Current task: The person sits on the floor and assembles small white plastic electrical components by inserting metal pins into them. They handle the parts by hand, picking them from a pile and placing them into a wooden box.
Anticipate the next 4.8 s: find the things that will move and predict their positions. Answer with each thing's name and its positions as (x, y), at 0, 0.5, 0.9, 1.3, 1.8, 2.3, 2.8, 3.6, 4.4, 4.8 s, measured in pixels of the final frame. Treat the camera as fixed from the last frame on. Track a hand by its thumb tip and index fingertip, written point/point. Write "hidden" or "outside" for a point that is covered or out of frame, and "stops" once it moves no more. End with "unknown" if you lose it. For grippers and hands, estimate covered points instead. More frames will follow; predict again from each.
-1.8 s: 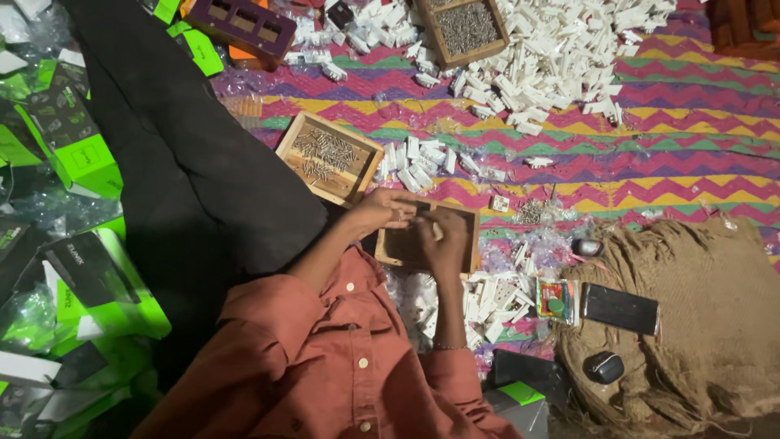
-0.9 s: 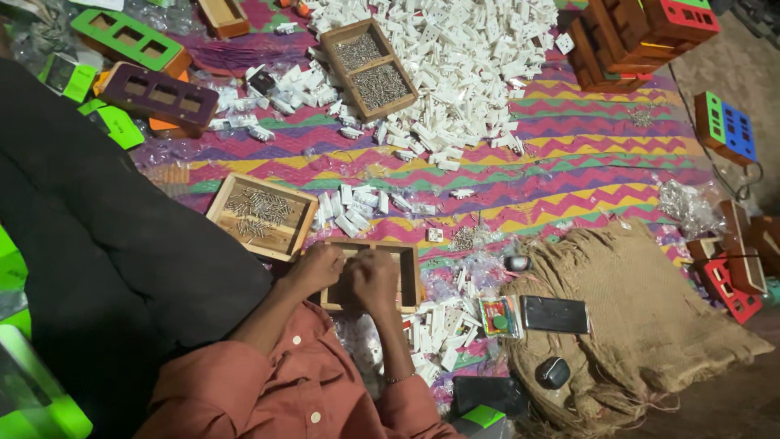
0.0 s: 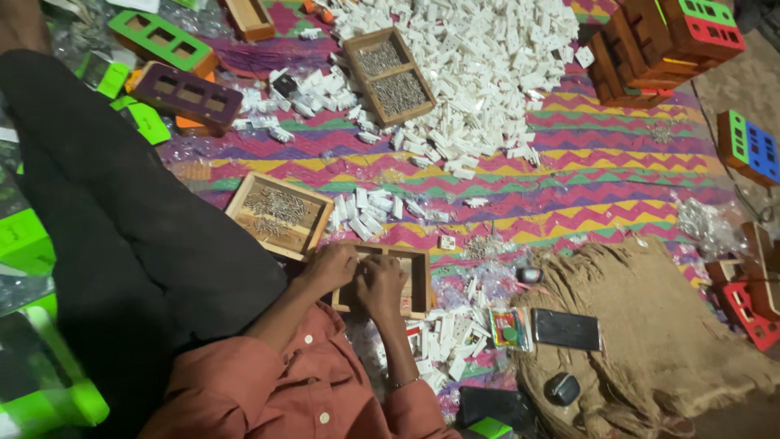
handful of small metal screws: hidden hidden hidden hidden hidden hidden (291, 207) (325, 229) (339, 227) (341, 238)
left hand: (352, 257)/(352, 260) (365, 262)/(363, 263) (366, 258)/(364, 264) (310, 228)/(312, 223) (286, 224)/(292, 218) (289, 218)/(293, 215) (281, 194)/(284, 197) (327, 212)/(331, 212) (348, 224)/(350, 219) (350, 225)/(354, 231)
right hand: (364, 270)/(365, 261) (373, 265)/(377, 263) (374, 271)/(377, 269) (403, 271)/(410, 270) (391, 268)/(395, 269) (389, 267)/(392, 268) (388, 267)/(391, 263) (341, 225)/(343, 223) (355, 227)/(355, 220) (354, 234)/(358, 231)

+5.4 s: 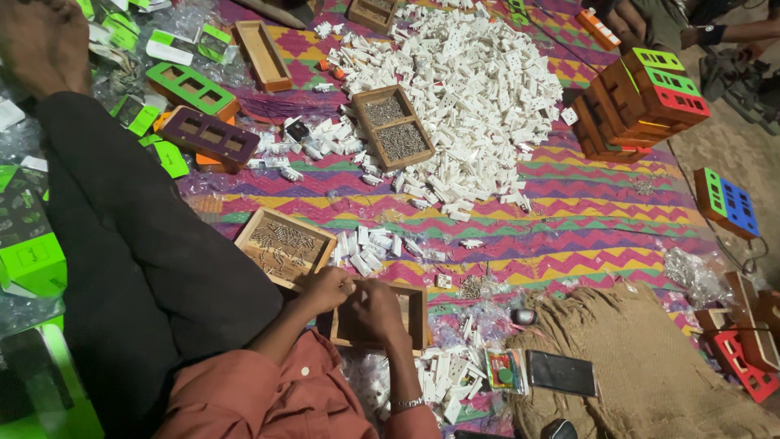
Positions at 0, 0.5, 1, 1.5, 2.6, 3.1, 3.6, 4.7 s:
left hand: (353, 288)/(349, 289) (350, 291)/(350, 292) (351, 289)/(348, 291) (348, 295)/(350, 294) (362, 295)/(359, 294) (359, 278)/(366, 293) (355, 282)/(359, 286) (345, 291)/(347, 293)
right hand: (356, 302)/(357, 288) (364, 295)/(364, 291) (362, 298)/(362, 293) (365, 298)/(364, 292) (361, 304)/(365, 297) (370, 303)/(373, 294) (344, 299)/(349, 294) (366, 294)/(365, 291)

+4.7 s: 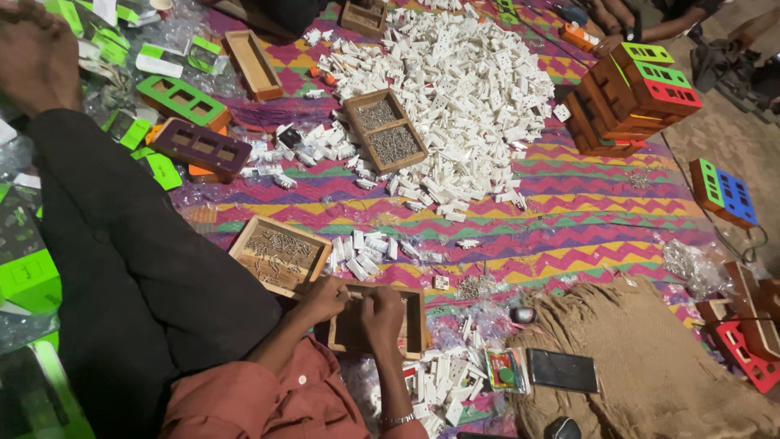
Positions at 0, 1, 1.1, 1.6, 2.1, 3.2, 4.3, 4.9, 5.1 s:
left hand: (344, 296)/(345, 298) (352, 292)/(356, 289) (355, 292)/(356, 291) (359, 286)/(359, 291) (350, 295)/(346, 295) (354, 296)/(349, 299) (350, 285)/(353, 296) (356, 288)/(357, 293) (356, 293)/(357, 297)
right hand: (365, 298)/(363, 296) (386, 300)/(389, 294) (366, 301)/(371, 293) (357, 295)/(359, 293) (361, 302)/(360, 295) (359, 303)/(362, 300) (341, 302)/(346, 295) (357, 296)/(359, 290) (358, 299)/(360, 295)

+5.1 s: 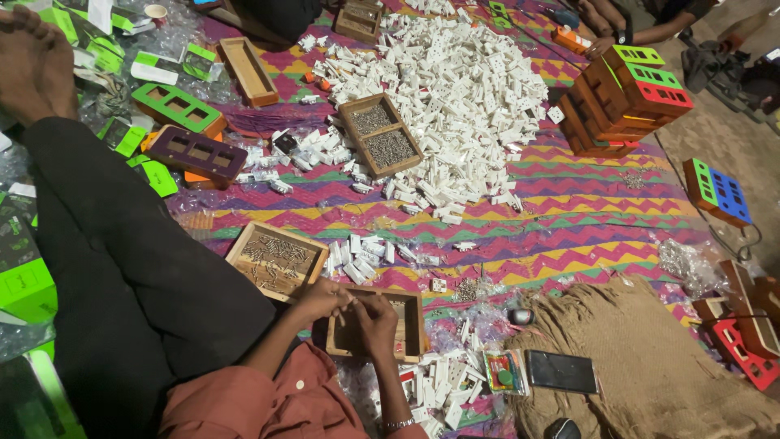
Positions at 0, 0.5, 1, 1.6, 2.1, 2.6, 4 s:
right hand: (356, 303)/(358, 299) (359, 310)/(360, 305) (356, 313)/(357, 305) (352, 312)/(353, 306) (394, 307)/(398, 304) (368, 307)/(371, 295) (354, 306)/(353, 296)

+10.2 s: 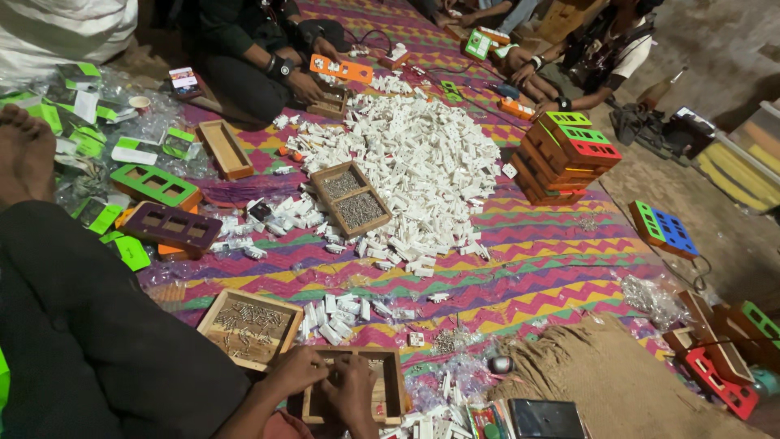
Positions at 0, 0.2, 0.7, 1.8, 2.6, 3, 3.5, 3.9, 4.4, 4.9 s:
left hand: (324, 373)/(319, 372) (322, 374)/(317, 376) (324, 373)/(318, 376) (324, 369)/(318, 374) (326, 365)/(320, 374) (323, 364)/(332, 364) (328, 360)/(333, 360) (332, 357)/(329, 366) (332, 362)/(330, 370) (331, 364)/(331, 367)
right hand: (325, 385)/(333, 374) (324, 385)/(329, 375) (325, 383)/(327, 375) (327, 382)/(331, 372) (330, 378)/(334, 374) (372, 383)/(378, 378) (328, 371)/(328, 357) (329, 371)/(328, 364) (334, 361)/(334, 357) (335, 371)/(335, 364)

